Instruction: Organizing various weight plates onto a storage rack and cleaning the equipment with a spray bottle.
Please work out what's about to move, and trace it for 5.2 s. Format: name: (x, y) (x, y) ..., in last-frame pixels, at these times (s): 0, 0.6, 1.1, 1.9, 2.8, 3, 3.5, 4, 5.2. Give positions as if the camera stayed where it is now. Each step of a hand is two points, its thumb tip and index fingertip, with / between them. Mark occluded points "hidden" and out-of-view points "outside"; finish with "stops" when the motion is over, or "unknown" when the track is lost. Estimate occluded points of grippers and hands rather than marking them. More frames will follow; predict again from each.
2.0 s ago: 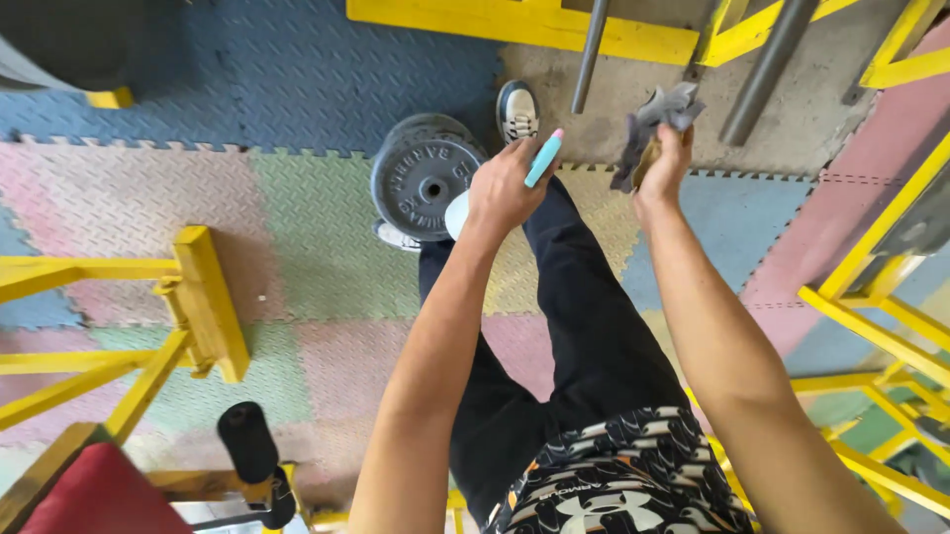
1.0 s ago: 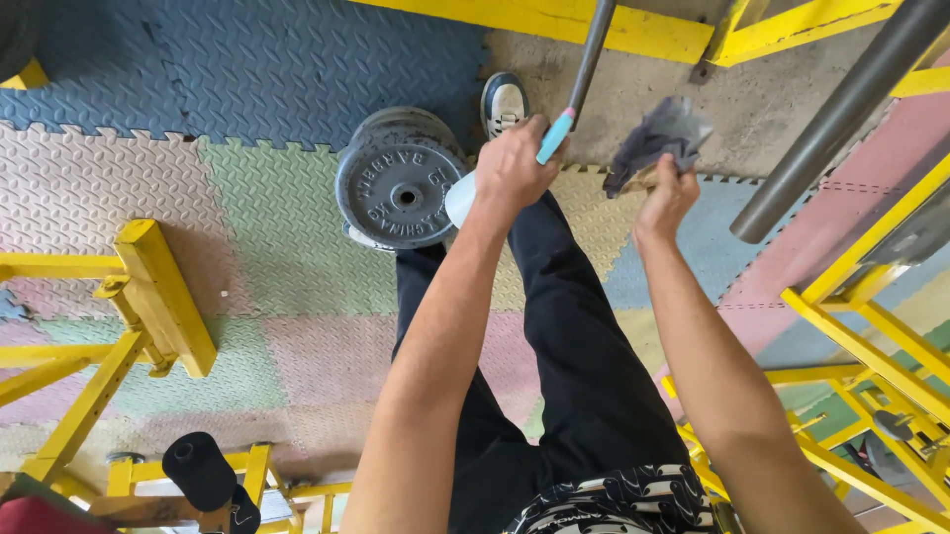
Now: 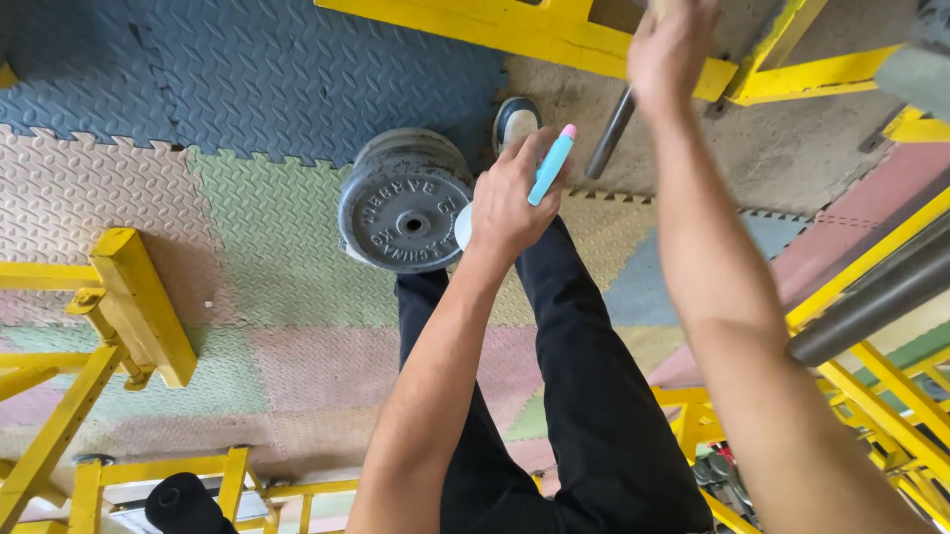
white spray bottle with blue and pink trigger: (508, 200) (502, 187) (501, 195) (504, 185) (487, 161) (474, 153) (455, 111) (470, 109) (347, 141)
purple, grey and tan cleaning cloth: hidden outside outside outside (632, 17) (557, 28) (571, 8) outside outside
left hand: (569, 168)/(560, 130) (571, 152)/(559, 107) (567, 159)/(554, 119) (572, 154)/(566, 106) (539, 119)/(522, 120) (522, 108)/(510, 94) (477, 85)/(461, 58) (497, 80)/(481, 49) (359, 111)/(340, 87)

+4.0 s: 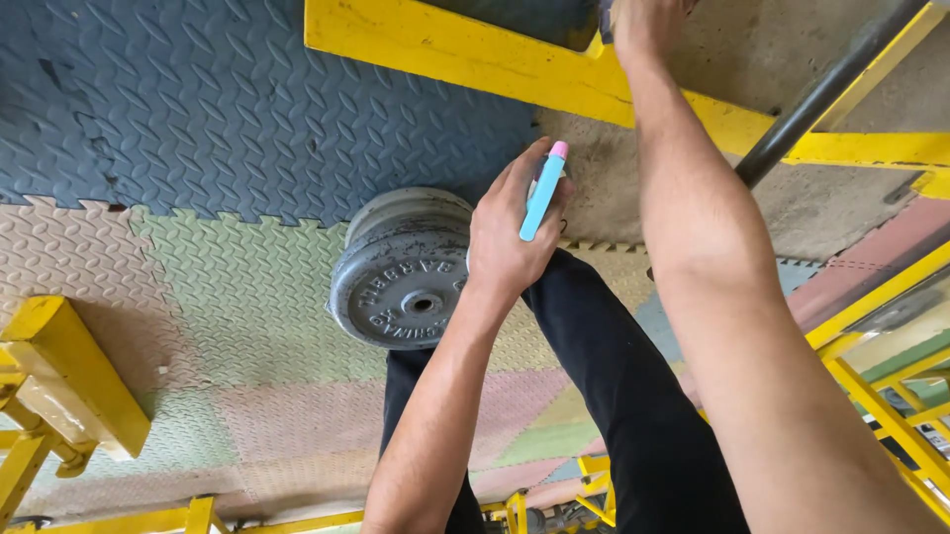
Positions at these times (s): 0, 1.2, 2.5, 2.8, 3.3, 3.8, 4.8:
white spray bottle with blue and pink trigger: (524, 215) (355, 268) (550, 394) (592, 413) (660, 389) (695, 378) (684, 380)
purple, grey and tan cleaning cloth: (623, 15) (384, 25) (554, 226) (676, 261) (725, 179) (662, 121) (726, 122)
left hand: (566, 183)/(543, 136) (375, 231)/(347, 193) (576, 361)/(561, 336) (632, 388)/(619, 368) (692, 362)/(671, 341) (729, 356)/(708, 330) (716, 357)/(696, 333)
right hand: outside (352, 51)/(372, 3) (561, 259)/(553, 238) (684, 284)/(675, 260) (730, 198)/(725, 171) (680, 142)/(674, 112) (690, 126)/(720, 99)

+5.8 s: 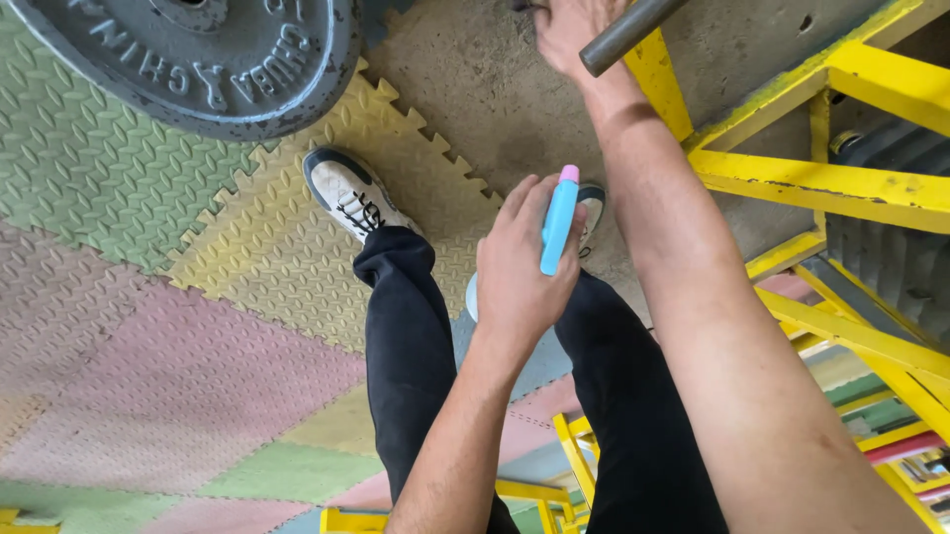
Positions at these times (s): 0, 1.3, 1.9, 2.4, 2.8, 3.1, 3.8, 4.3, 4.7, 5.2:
white spray bottle with blue and pink trigger: (524, 257) (529, 253) (529, 254) (417, 390) outside outside (492, 216) (114, 186) (140, 83) (124, 66)
purple, grey and tan cleaning cloth: hidden (618, 39) (607, 128) (606, 180) (587, 213) (779, 340) (782, 287) (309, 17) outside outside
left hand: (583, 211)/(558, 176) (588, 200)/(565, 170) (565, 237)/(543, 199) outside/(354, 374) unknown

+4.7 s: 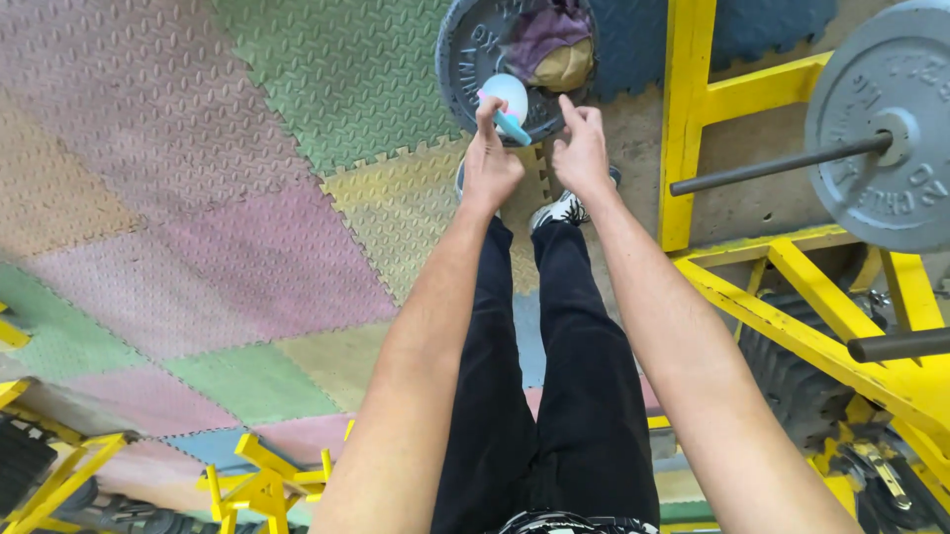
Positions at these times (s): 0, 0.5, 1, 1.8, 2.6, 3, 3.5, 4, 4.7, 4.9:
small light grey rimmed weight plate: outside outside outside outside (721, 317) (517, 237) (422, 147) (411, 118) stops
left hand: (503, 152)/(499, 104) (541, 162)/(484, 98) (751, 220)/(719, 142) outside (756, 278)/(729, 252) (476, 234)/(468, 233) (385, 171)/(374, 162) (382, 141)/(370, 129) (432, 159)/(415, 123) (492, 164)/(479, 122)
right hand: (562, 142)/(563, 101) (586, 185)/(583, 165) (810, 294)/(808, 275) outside (741, 388)/(755, 376) (546, 258)/(565, 243) (437, 146)/(437, 126) (426, 133)/(439, 107) (490, 201)/(489, 179) (605, 235)/(610, 206)

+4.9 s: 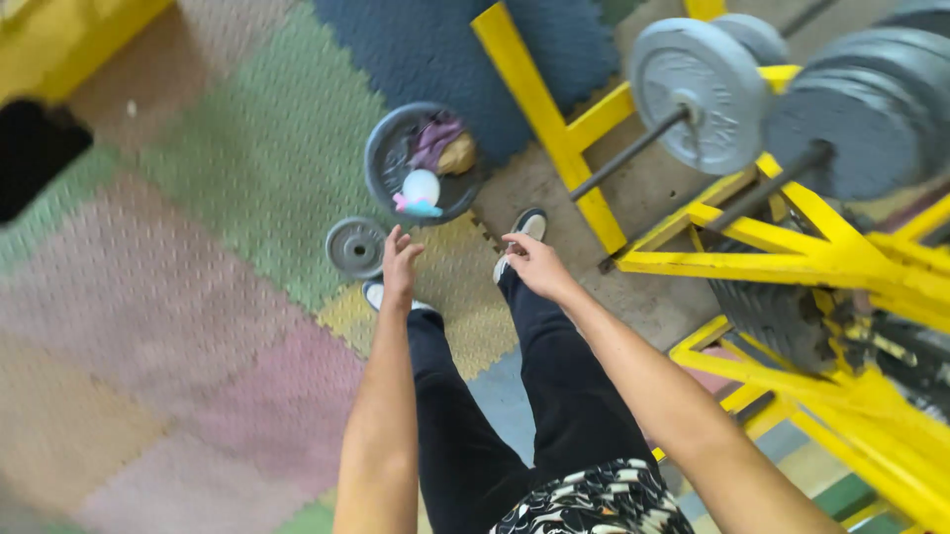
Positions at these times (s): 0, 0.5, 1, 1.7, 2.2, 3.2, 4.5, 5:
small dark grey flat weight plate: (840, 142) (840, 142) (828, 142) (739, 213) (525, 277) (358, 243) stops
left hand: (416, 246)/(399, 225) (711, 147)/(693, 117) (821, 114)/(799, 70) (722, 186)/(693, 164) (487, 255)/(477, 264) (322, 256)/(332, 264) (367, 218)/(355, 202) (658, 138)/(628, 108)
right hand: (509, 256)/(504, 238) (786, 215)/(835, 200) (823, 190)/(846, 193) (767, 252)/(788, 262) (553, 284)/(581, 286) (375, 242)/(374, 216) (482, 270)/(488, 240) (718, 182)/(807, 154)

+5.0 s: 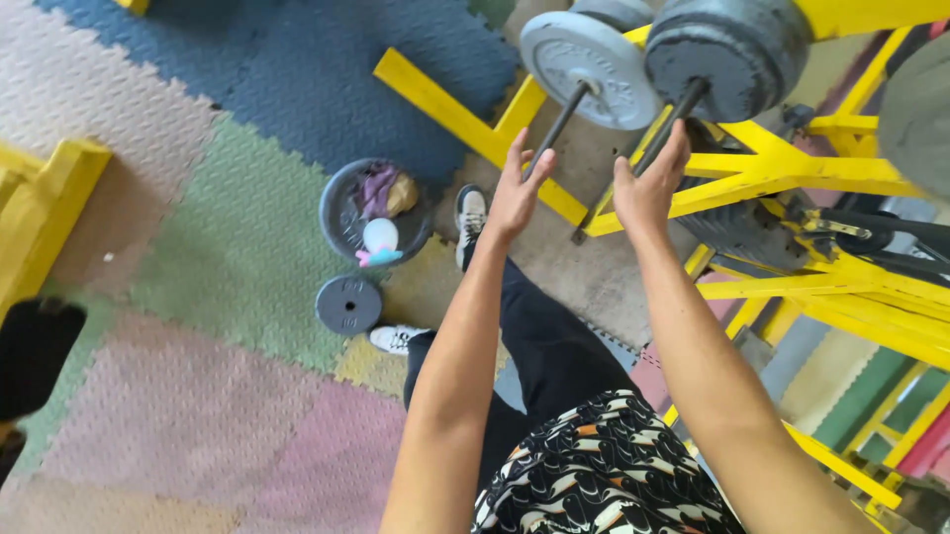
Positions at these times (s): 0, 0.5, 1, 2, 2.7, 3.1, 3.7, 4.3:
small dark grey flat weight plate: (705, 74) (697, 85) (701, 94) (452, 292) (361, 298) (348, 295) stops
left hand: (548, 156)/(521, 132) (653, 49)/(622, 56) (657, 48)/(637, 70) (405, 309)/(413, 305) (339, 323)/(341, 326) (339, 314)/(329, 322) (320, 312)/(309, 323) (378, 158)/(346, 144)
right hand: (618, 165)/(676, 122) (717, 89)/(781, 50) (730, 83)/(776, 58) (453, 281)/(458, 263) (360, 290)/(350, 266) (349, 286)/(339, 262) (340, 316)/(322, 287) (460, 160)/(448, 132)

